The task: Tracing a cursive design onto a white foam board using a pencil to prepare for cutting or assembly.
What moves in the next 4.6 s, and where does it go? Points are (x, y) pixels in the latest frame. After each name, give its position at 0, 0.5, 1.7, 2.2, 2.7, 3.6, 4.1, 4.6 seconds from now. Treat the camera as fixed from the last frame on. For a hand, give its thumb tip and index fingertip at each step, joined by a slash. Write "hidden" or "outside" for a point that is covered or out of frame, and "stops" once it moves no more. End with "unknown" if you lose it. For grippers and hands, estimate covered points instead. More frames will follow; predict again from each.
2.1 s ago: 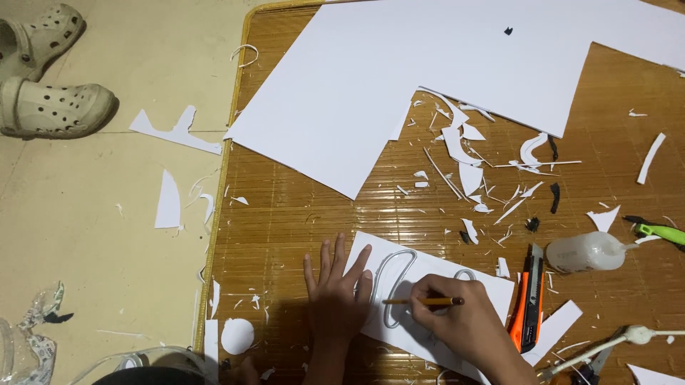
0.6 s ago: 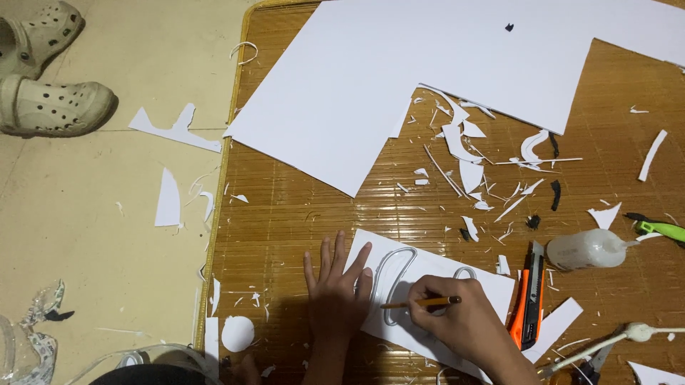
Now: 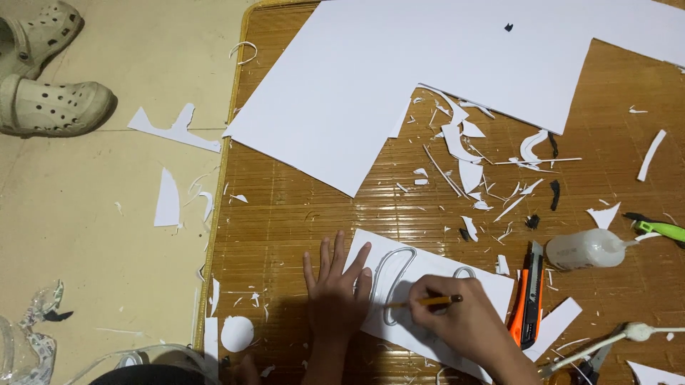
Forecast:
yellow pencil: (424, 302) (425, 297) (425, 302) (424, 307) (424, 302) (422, 310) (478, 270) (474, 277)
small white foam board with cursive design: (426, 303) (426, 303) (426, 303) (426, 303) (426, 303) (426, 303) (426, 305) (407, 311)
left hand: (365, 272)/(365, 246) (364, 272)/(364, 246) (365, 273)/(366, 246) (364, 273)/(365, 247) (363, 272)/(364, 247) (364, 273)/(365, 247) (372, 276)/(366, 250) (373, 259)/(364, 229)
right hand: (415, 311)/(413, 308) (415, 305)/(412, 303) (415, 313)/(413, 311) (415, 318)/(415, 320) (415, 314)/(414, 311) (415, 321)/(413, 324) (454, 267)/(442, 262) (443, 309)/(453, 292)

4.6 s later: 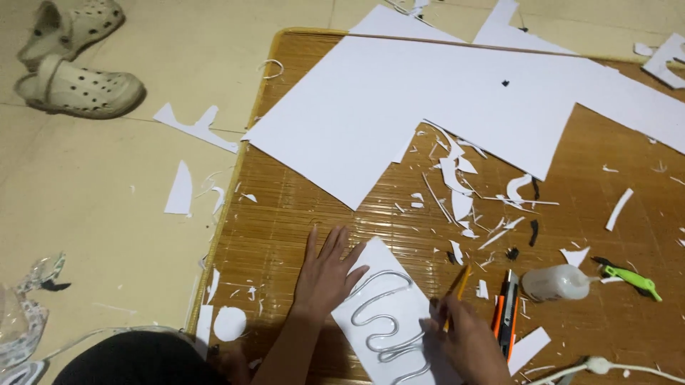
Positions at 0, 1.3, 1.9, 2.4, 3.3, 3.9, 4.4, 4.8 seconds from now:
yellow pencil: (457, 296) (396, 307) (385, 308) (386, 308) (383, 308) (415, 298) (419, 280) (445, 275)
small white foam board with cursive design: (394, 319) (374, 302) (374, 303) (375, 304) (376, 306) (381, 321) (386, 330) (399, 312)
left hand: (368, 268)/(362, 240) (343, 258)/(332, 229) (342, 259)/(330, 228) (342, 259)/(330, 229) (342, 259)/(329, 230) (343, 262)/(333, 233) (354, 293)/(336, 255) (358, 311)/(346, 283)
right hand: (427, 323)/(437, 309) (388, 309)/(392, 305) (379, 311)/(381, 307) (377, 307)/(380, 308) (373, 311)/(376, 310) (392, 301)/(394, 290) (406, 303)/(406, 294) (433, 305)/(430, 291)

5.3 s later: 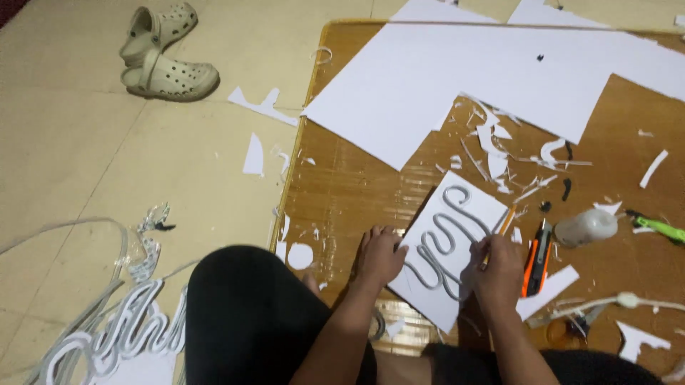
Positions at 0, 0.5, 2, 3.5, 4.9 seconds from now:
yellow pencil: (499, 235) (491, 251) (478, 231) (467, 230) (462, 224)
small white foam board with cursive design: (447, 249) (442, 260) (447, 232) stops
left hand: (405, 246)/(401, 246) (401, 251)/(402, 260) (401, 240)/(389, 211) stops
right hand: (478, 252)/(484, 249) (479, 265)/(478, 260) (472, 234)/(473, 231) (458, 231)/(461, 227) (456, 227)/(458, 224)

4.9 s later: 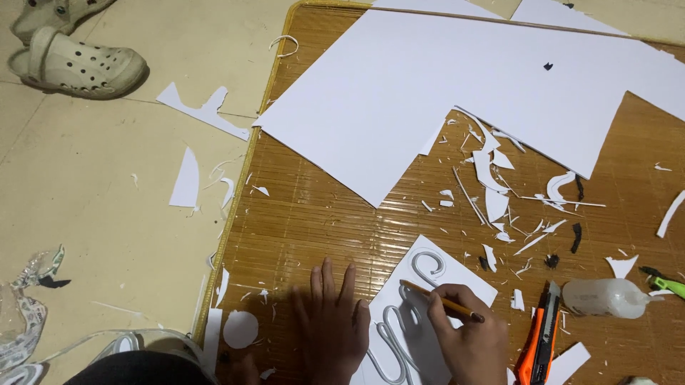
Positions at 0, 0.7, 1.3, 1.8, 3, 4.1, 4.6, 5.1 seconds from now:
yellow pencil: (441, 301) (443, 294) (440, 294) (442, 300) (427, 309) (438, 299) (450, 273) (448, 279)
right hand: (433, 305)/(436, 299) (434, 299)/(437, 293) (432, 298)/(434, 290) (433, 303)/(436, 294) (421, 309)/(425, 302) (427, 302)/(429, 298) (445, 276)/(441, 276) (438, 282)/(440, 284)

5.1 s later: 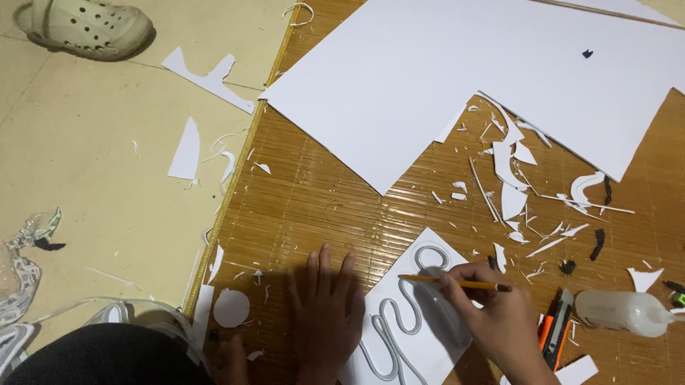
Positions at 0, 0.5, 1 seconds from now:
yellow pencil: (456, 282) (443, 291) (439, 293)
right hand: (444, 284)/(446, 286) (434, 296)/(435, 285) (432, 299)/(431, 286)

